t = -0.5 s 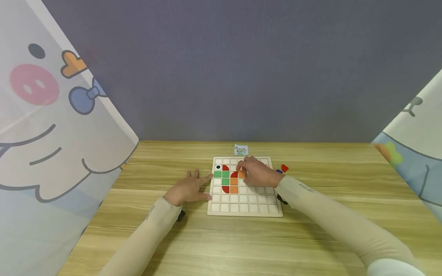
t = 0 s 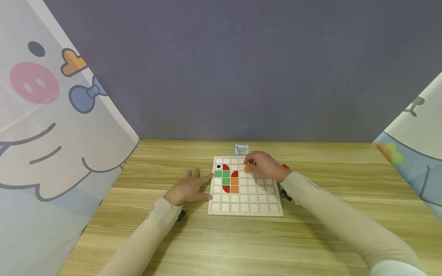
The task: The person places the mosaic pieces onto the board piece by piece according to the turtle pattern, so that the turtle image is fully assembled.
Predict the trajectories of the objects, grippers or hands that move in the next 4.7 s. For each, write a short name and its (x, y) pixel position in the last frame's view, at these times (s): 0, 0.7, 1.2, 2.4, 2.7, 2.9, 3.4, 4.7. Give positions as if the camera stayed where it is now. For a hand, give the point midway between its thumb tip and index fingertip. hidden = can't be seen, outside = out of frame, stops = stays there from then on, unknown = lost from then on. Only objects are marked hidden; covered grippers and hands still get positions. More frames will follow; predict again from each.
orange square tile: (248, 168) (257, 172) (260, 173) (260, 173) (260, 173) (260, 173) hidden (260, 173)
green square tile: hidden hidden hidden (284, 180) (283, 177) (272, 177) (248, 175) (242, 174)
right hand: (246, 169) (257, 173) (265, 170) (289, 184) (285, 182) (275, 180) (249, 178) (259, 173)

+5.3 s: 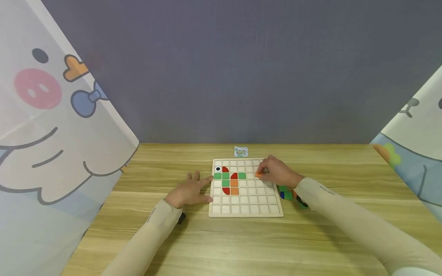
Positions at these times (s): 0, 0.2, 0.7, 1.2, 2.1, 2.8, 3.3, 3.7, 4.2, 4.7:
orange square tile: (259, 175) (258, 175) (244, 182) stops
right hand: (259, 179) (257, 178) (244, 188) (243, 190) (285, 193) (290, 199) stops

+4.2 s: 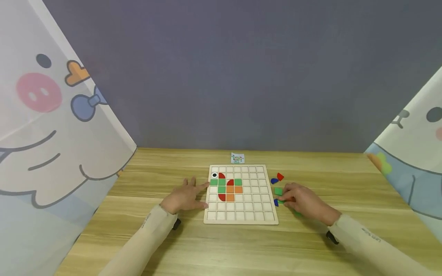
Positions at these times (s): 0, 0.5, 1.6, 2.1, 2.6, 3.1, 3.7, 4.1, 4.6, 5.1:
green square tile: (282, 202) (281, 201) (237, 197) stops
orange square tile: hidden hidden (295, 195) (295, 195) (295, 195) (295, 195) (295, 195) (295, 195) (294, 193) (281, 181)
right hand: (283, 208) (283, 206) (239, 205) (270, 182) (283, 182) (280, 182) (286, 186) (298, 199) (297, 199) (283, 187)

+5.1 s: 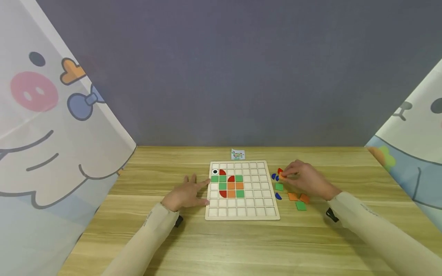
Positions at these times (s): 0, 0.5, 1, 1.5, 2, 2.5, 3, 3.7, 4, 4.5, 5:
orange square tile: (282, 176) (251, 179) (247, 178) stops
green square tile: (301, 205) (301, 205) (301, 205) (301, 205) (301, 205) (301, 206) (301, 207) (276, 183) (252, 185) (247, 186) (247, 186)
right hand: (285, 183) (251, 182) (248, 184) (267, 183) (300, 199) (303, 213) (305, 215) (280, 191) (255, 191) (249, 193) (251, 193)

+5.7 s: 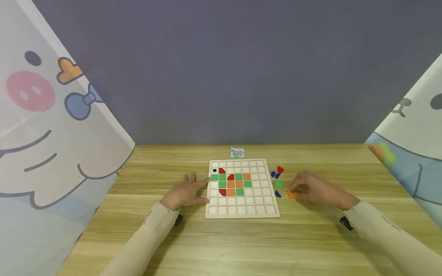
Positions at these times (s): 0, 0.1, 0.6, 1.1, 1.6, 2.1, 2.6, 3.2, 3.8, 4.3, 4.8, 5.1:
orange square tile: (292, 195) (292, 194) (290, 193) (261, 190) (250, 192) stops
red quarter-circle tile: (280, 169) (280, 169) (280, 169) (280, 169) (280, 169) (280, 169) (279, 171) (284, 170) (280, 169) (256, 176) stops
right hand: (296, 199) (298, 202) (294, 200) (263, 197) (251, 199) (250, 199) (272, 178) (287, 173) (282, 175) (255, 182) stops

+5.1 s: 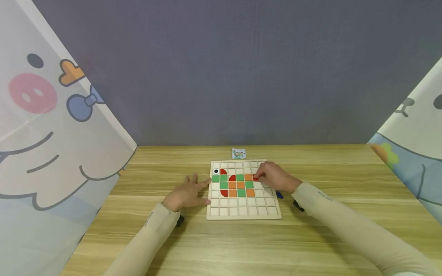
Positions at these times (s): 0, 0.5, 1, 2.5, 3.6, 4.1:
orange square tile: (306, 197) (306, 197) (306, 197) (259, 184) stops
right hand: (258, 181) (282, 182) (305, 199) (259, 191) (286, 192) (285, 193)

